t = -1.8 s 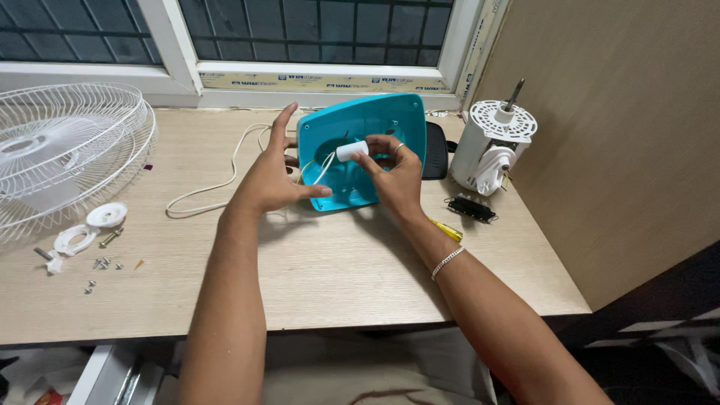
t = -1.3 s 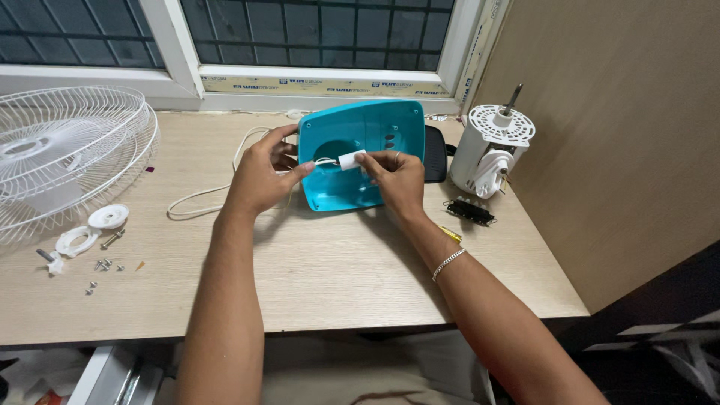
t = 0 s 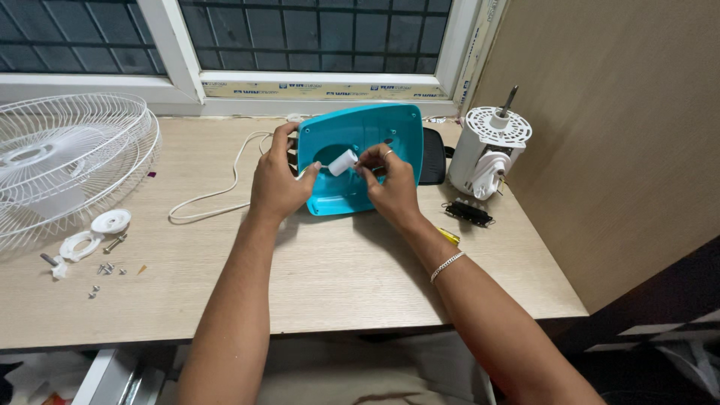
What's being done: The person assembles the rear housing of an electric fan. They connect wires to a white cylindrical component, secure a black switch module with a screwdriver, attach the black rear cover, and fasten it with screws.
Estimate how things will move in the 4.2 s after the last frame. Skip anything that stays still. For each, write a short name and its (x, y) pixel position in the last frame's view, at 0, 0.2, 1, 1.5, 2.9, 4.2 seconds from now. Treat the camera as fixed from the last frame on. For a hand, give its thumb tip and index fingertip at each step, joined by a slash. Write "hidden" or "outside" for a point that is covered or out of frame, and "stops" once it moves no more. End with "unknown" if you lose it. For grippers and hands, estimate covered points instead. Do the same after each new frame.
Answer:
left hand: (316, 168)/(297, 127) (317, 165)/(297, 125) (348, 183)/(348, 154) (350, 180)/(348, 158) (343, 178)/(340, 155) (336, 177)/(336, 153)
right hand: (358, 167)/(361, 160) (354, 171)/(363, 158) (358, 169)/(370, 150) (361, 166)/(369, 153) (155, 270)/(147, 273) (357, 179)/(356, 171)

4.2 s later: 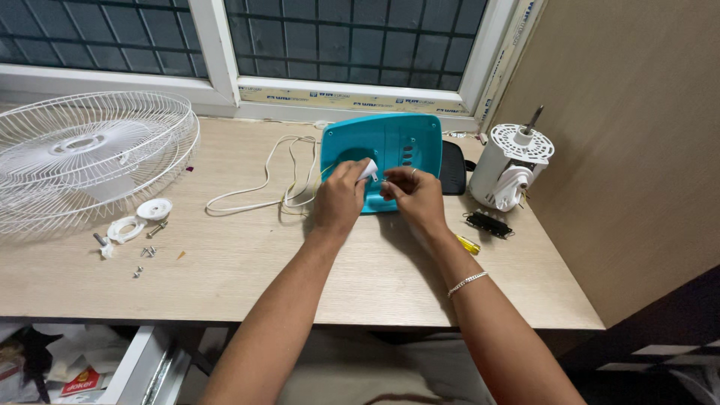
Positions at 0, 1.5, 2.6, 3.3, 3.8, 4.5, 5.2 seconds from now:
yellow-handled screwdriver: (465, 242) (465, 242) (465, 242) (465, 242) (465, 242) (465, 242) (421, 192)
right hand: (385, 184)/(384, 176) (379, 182)/(378, 178) (375, 178)/(377, 181) (374, 180)/(378, 178) (376, 181)/(377, 176) (404, 192)/(412, 192) (413, 186)/(408, 184)

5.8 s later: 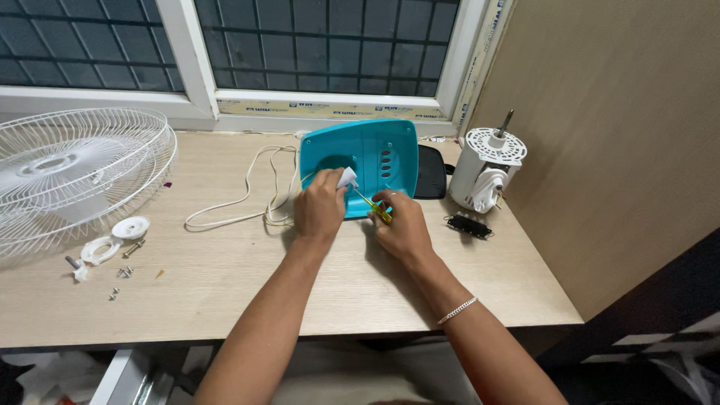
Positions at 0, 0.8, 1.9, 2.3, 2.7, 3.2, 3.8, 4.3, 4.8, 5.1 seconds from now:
white cylindrical capacitor with wires: (345, 178) (344, 177) (344, 178) (343, 178) (342, 183) (345, 184) (338, 190) stops
left hand: (345, 188)/(342, 168) (344, 188)/(341, 170) (345, 188)/(341, 170) (347, 182)/(339, 165) (312, 163)/(272, 137) (321, 185)/(312, 155) (303, 164)/(314, 165) (304, 165)/(315, 168) (307, 166)/(319, 172) (307, 169)/(319, 178)
right hand: (370, 211)/(374, 199) (372, 204)/(375, 195) (367, 200)/(373, 193) (366, 200)/(373, 196) (366, 199)/(374, 195) (369, 195)/(378, 201) (363, 205)/(371, 201) (361, 206)/(372, 203) (361, 207)/(372, 204) (367, 199)/(368, 203)

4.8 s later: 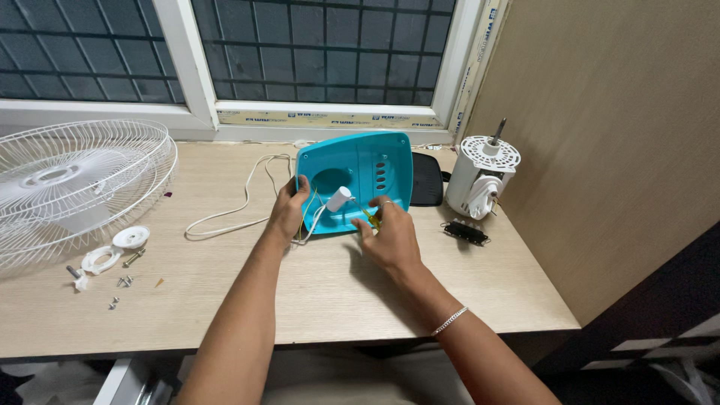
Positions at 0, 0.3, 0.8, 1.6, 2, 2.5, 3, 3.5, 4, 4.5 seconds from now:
teal plastic fan base: (354, 182) (355, 181) (357, 183) (359, 184) (365, 188) (367, 187) (369, 187) (370, 187) (358, 179) (355, 180)
white cylindrical capacitor with wires: (339, 199) (339, 198) (340, 198) (342, 200) (347, 201) (349, 201) (351, 202) (353, 204) (345, 199) (342, 204)
yellow-handled screwdriver: (370, 216) (373, 212) (374, 214) (371, 217) (370, 210) (395, 203) (378, 204) (378, 204) (389, 205) (384, 215)
left hand: (306, 175)/(318, 180) (306, 178)/(318, 186) (310, 176)/(320, 185) (311, 177)/(322, 184) (314, 177)/(327, 182) (317, 178)/(327, 178) (320, 180)/(330, 184) (322, 179)/(331, 184) (313, 178)/(321, 180) (308, 175)/(319, 177)
right hand: (359, 214)/(370, 212) (365, 207)/(366, 211) (364, 210)/(366, 214) (360, 215)/(371, 209) (364, 202)/(369, 212) (385, 204)/(386, 198) (364, 215)/(372, 201) (365, 208)/(372, 201) (378, 202)/(386, 197) (371, 206)/(372, 204)

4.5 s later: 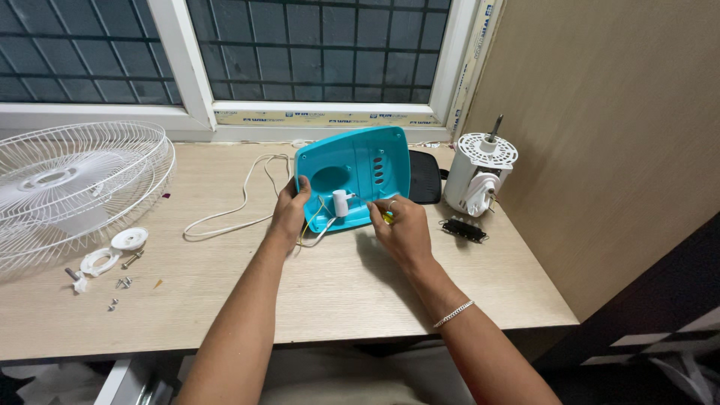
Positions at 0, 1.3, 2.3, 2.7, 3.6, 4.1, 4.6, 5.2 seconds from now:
teal plastic fan base: (353, 179) (355, 180) (360, 164) (360, 163) (358, 175) (358, 176) (362, 178) (364, 180)
left hand: (305, 175)/(317, 176) (309, 174)/(319, 177) (312, 181)/(318, 174) (314, 179)/(317, 163) (315, 179)/(322, 177) (314, 180)/(323, 176) (321, 185)/(326, 183) (323, 183)/(327, 187)

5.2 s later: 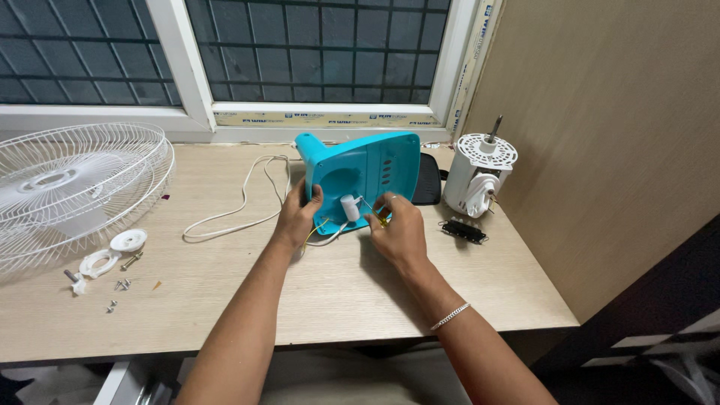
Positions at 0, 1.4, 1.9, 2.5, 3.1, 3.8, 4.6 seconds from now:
teal plastic fan base: (363, 181) (370, 172) (362, 165) (356, 167) (358, 172) (361, 178) (359, 179)
white cylindrical capacitor with wires: (350, 208) (354, 196) (348, 187) (342, 184) (343, 187) (345, 190) (345, 192)
left hand: (323, 185)/(327, 188) (313, 178)/(331, 175) (350, 206)/(331, 177) (342, 196)/(324, 174) (345, 198)/(323, 173) (348, 205)/(323, 171) (348, 206)/(323, 177)
right hand: (367, 215)/(377, 208) (361, 212)/(378, 194) (357, 220)/(369, 195) (373, 205)/(380, 196) (375, 208)/(374, 200) stops

